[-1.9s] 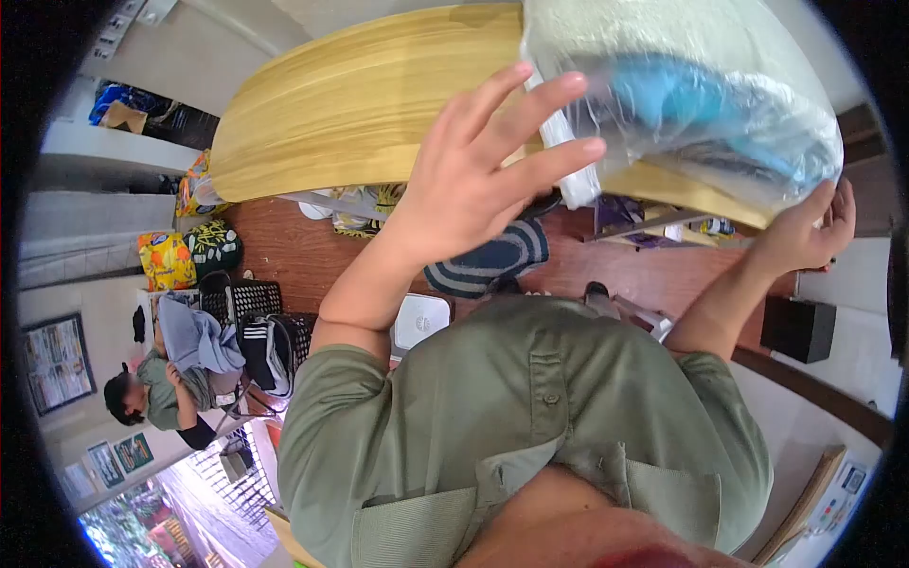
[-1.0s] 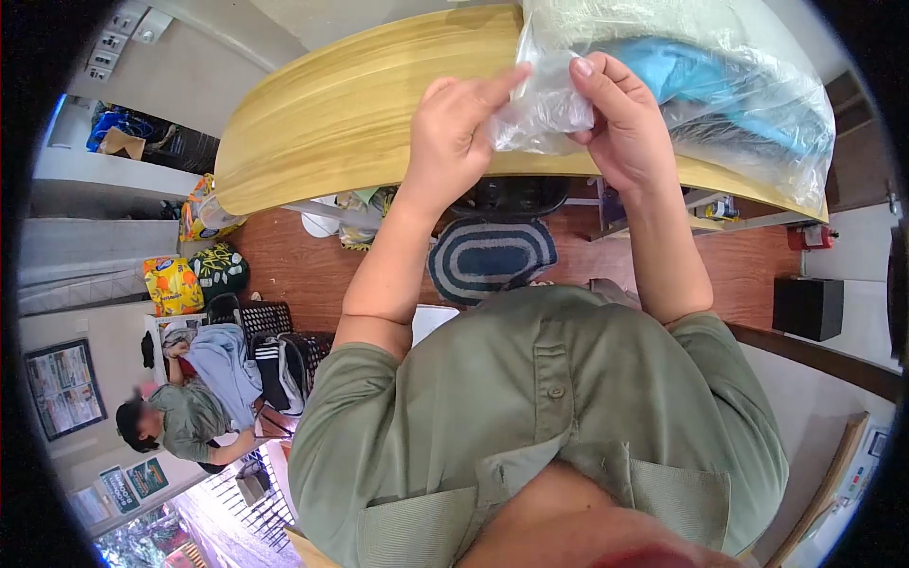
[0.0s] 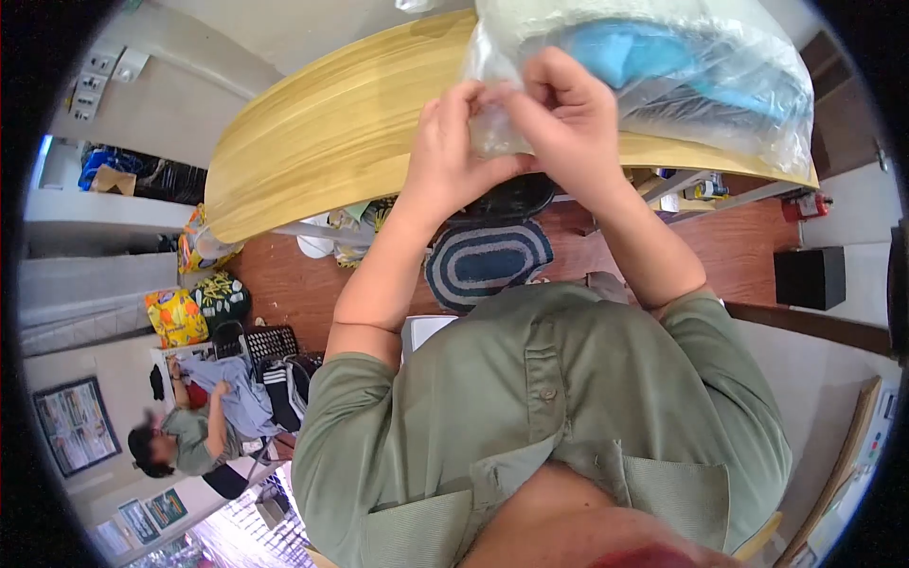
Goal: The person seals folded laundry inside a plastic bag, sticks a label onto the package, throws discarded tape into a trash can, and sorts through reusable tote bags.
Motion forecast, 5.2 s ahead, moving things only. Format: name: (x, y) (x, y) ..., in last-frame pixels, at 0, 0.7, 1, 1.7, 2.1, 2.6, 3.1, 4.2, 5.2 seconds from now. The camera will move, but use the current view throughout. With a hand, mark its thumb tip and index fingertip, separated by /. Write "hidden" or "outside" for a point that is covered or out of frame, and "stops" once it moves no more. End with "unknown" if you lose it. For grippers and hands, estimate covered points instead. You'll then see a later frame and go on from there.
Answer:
clear plastic bag of folded laundry: (650, 64) (649, 47) (625, 37) (693, 55) (770, 99) (739, 90) (746, 96) (741, 76) (744, 74)
left hand: (516, 135)/(479, 98) (376, 18)/(383, 28) outside outside (811, 169)/(800, 120) (773, 118)/(771, 111) (798, 125)/(799, 127) (780, 105)/(779, 105) (775, 100)/(775, 95)
right hand: (508, 97)/(539, 104) (734, 98)/(744, 61) (797, 108)/(795, 96) (768, 138)/(771, 127) (778, 142)/(770, 147) (776, 142)/(773, 143) (770, 138)/(779, 138) (761, 127)/(767, 126) (764, 126)/(768, 130)

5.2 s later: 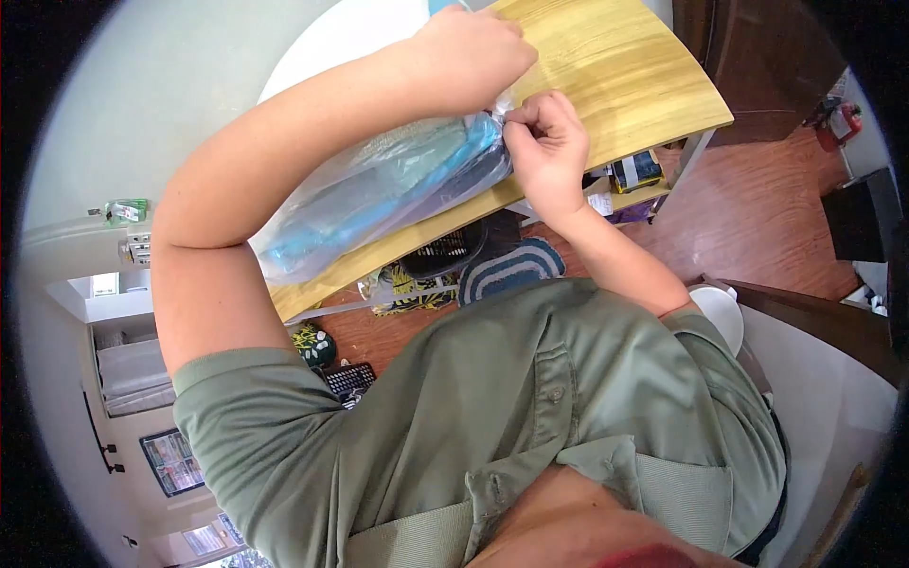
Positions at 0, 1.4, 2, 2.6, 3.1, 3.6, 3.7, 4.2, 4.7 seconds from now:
clear plastic bag of folded laundry: (381, 135) (359, 180) (368, 158) (368, 129) (350, 159) (322, 191) (318, 190) (327, 188) (309, 197)
left hand: (496, 77)/(493, 70) (450, 167)/(452, 163) (405, 179)/(419, 160) (391, 185)/(399, 169) (377, 200)/(385, 186) (377, 207)/(395, 175) (375, 210)/(396, 180) (358, 218)/(371, 187) (348, 231)/(361, 195)
right hand: (513, 122)/(515, 124) (485, 177)/(485, 172) (670, 185)/(673, 174) (655, 166)/(661, 162) (632, 222)/(628, 224) (466, 203)/(459, 214) (458, 203)/(450, 213) (447, 205)/(435, 206) (410, 273)/(428, 255)

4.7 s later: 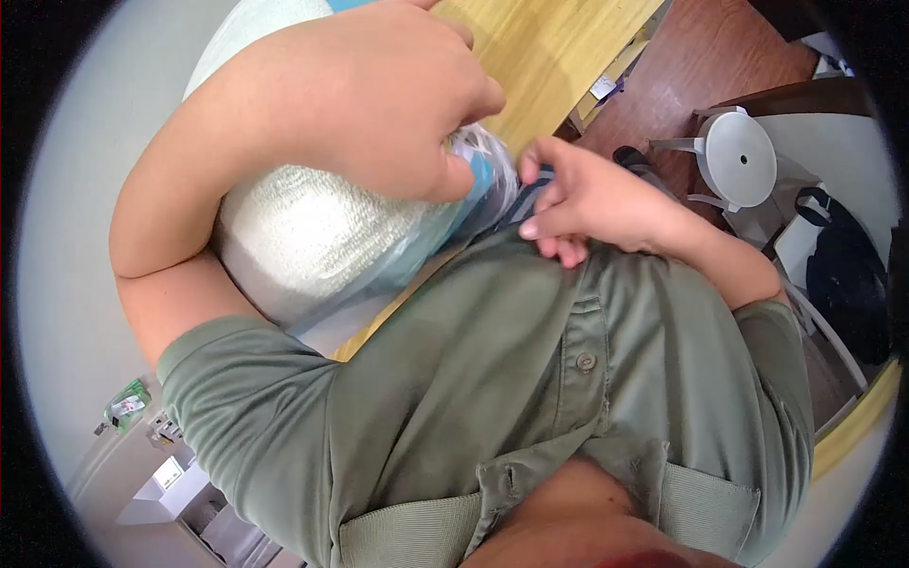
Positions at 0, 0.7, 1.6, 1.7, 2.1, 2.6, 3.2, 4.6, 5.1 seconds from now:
clear plastic bag of folded laundry: (341, 177) (349, 189) (336, 98) (335, 91) (332, 97) (327, 194) (300, 231) (319, 189) (354, 254)
left hand: (468, 183)/(435, 128) (441, 168)/(405, 137) (405, 134)/(401, 127) (413, 132)/(409, 134) (419, 143)/(417, 145) (389, 180)/(405, 134) (386, 240)/(397, 149) (188, 148)/(193, 118) (226, 269)/(245, 257)
right hand: (526, 229)/(530, 195) (616, 218)/(600, 206) (621, 23)/(615, 25) (618, 21)/(614, 22) (627, 41)/(626, 44) (674, 77)/(670, 85) (446, 125)/(442, 144) (506, 204)/(496, 212) (488, 328)/(475, 320)

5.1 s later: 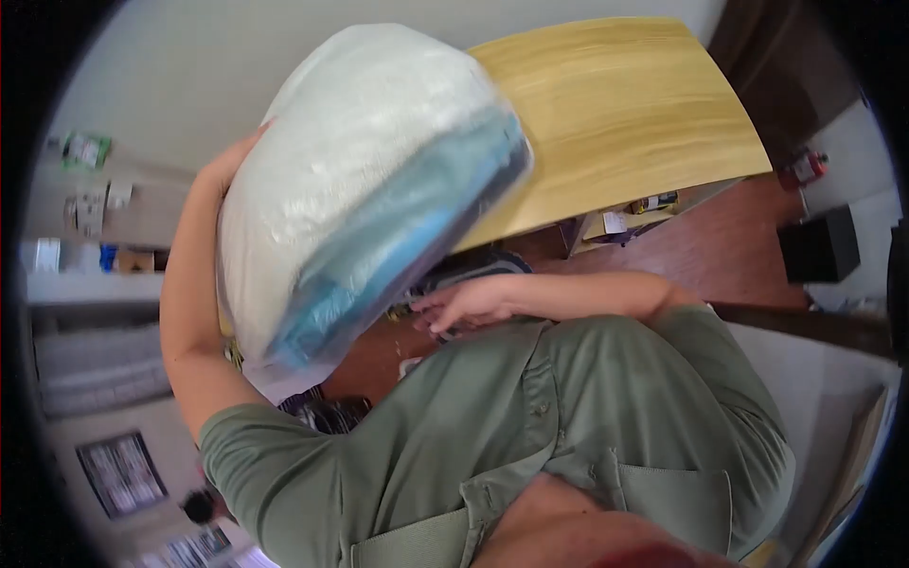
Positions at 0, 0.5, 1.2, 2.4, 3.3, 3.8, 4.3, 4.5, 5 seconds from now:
clear plastic bag of folded laundry: (362, 199) (456, 313) (484, 151) (526, 132) (518, 164) (556, 170) (537, 157) (536, 154) (584, 162)
left hand: (273, 120)/(286, 129) (266, 273)/(284, 278) (512, 186)/(474, 75) (675, 155)/(673, 134) (662, 204)/(659, 193) (661, 206)/(662, 196) (663, 223)/(663, 212) (647, 243)/(638, 249) (654, 232)/(640, 215)
right hand: (427, 324)/(413, 317) (572, 206)/(528, 231) (666, 217)/(655, 154) (678, 162)/(677, 156) (684, 185)/(679, 165) (700, 204)/(689, 213) (661, 198)/(653, 213) (657, 220)/(651, 226) (699, 217)/(704, 209)

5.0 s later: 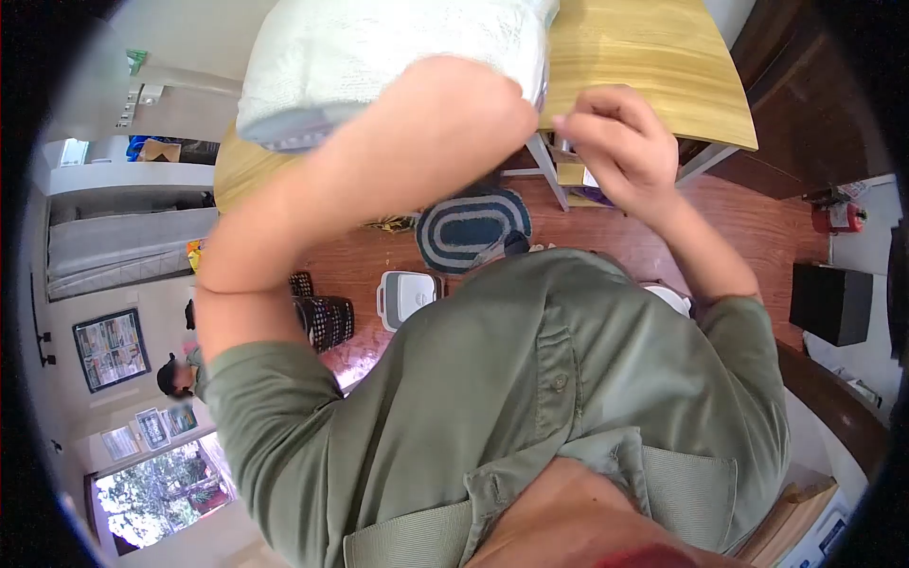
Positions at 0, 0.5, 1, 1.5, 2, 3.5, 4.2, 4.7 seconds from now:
clear plastic bag of folded laundry: (398, 68) (399, 67) (391, 61) (394, 63) (390, 69) (386, 70) (383, 78) (341, 69)
left hand: (502, 141)/(481, 121) (518, 61)/(529, 48) (494, 112)/(504, 86) (462, 103)/(475, 81) (462, 102)/(487, 82) (462, 118)/(473, 103) (466, 85)/(471, 75) (479, 94)/(473, 79)
right hand: (570, 135)/(558, 119) (554, 100)/(532, 89) (557, 71)/(562, 67) (514, 78)/(518, 69) (527, 114)/(509, 88) (495, 96)/(497, 90) (497, 111)/(502, 95) (513, 88)/(518, 75)

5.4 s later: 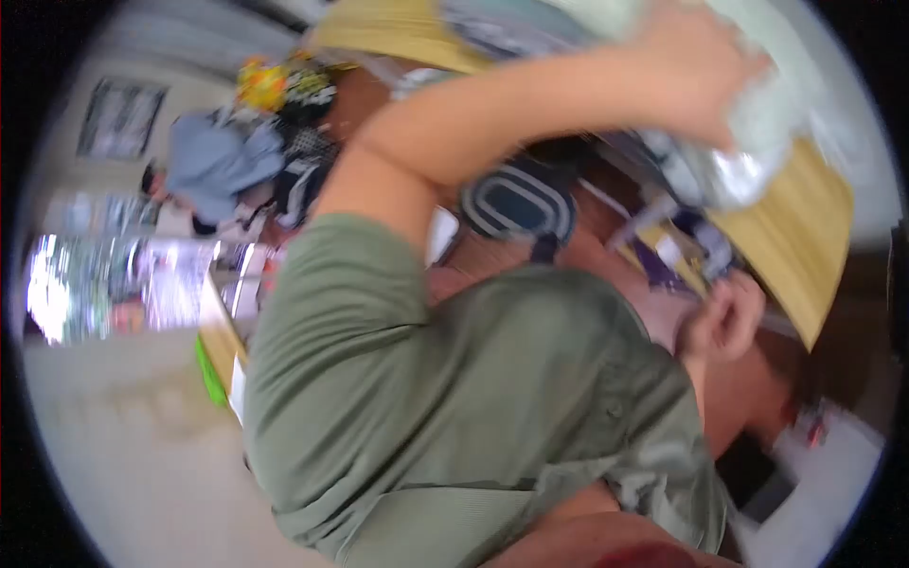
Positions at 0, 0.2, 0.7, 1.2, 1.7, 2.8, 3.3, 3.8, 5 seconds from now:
clear plastic bag of folded laundry: (653, 64) (656, 108) (647, 81) (636, 75) (636, 58) (609, 45) (635, 33) (629, 26) (574, 49)
left hand: (727, 137)/(751, 69) (744, 161)/(794, 91) (714, 129)/(763, 59) (702, 118)/(750, 44) (702, 87)/(735, 11) (691, 80)/(721, 21) (750, 120)/(779, 59) (681, 100)/(727, 84) (629, 274)/(643, 245)
right hand: (722, 268)/(728, 267) (708, 287)/(711, 288) (726, 271)/(740, 278) (710, 293)/(710, 295) (655, 297)/(653, 302) (704, 101)/(748, 102) (746, 255)/(749, 270) (729, 265)/(743, 271) (647, 270)/(654, 276)

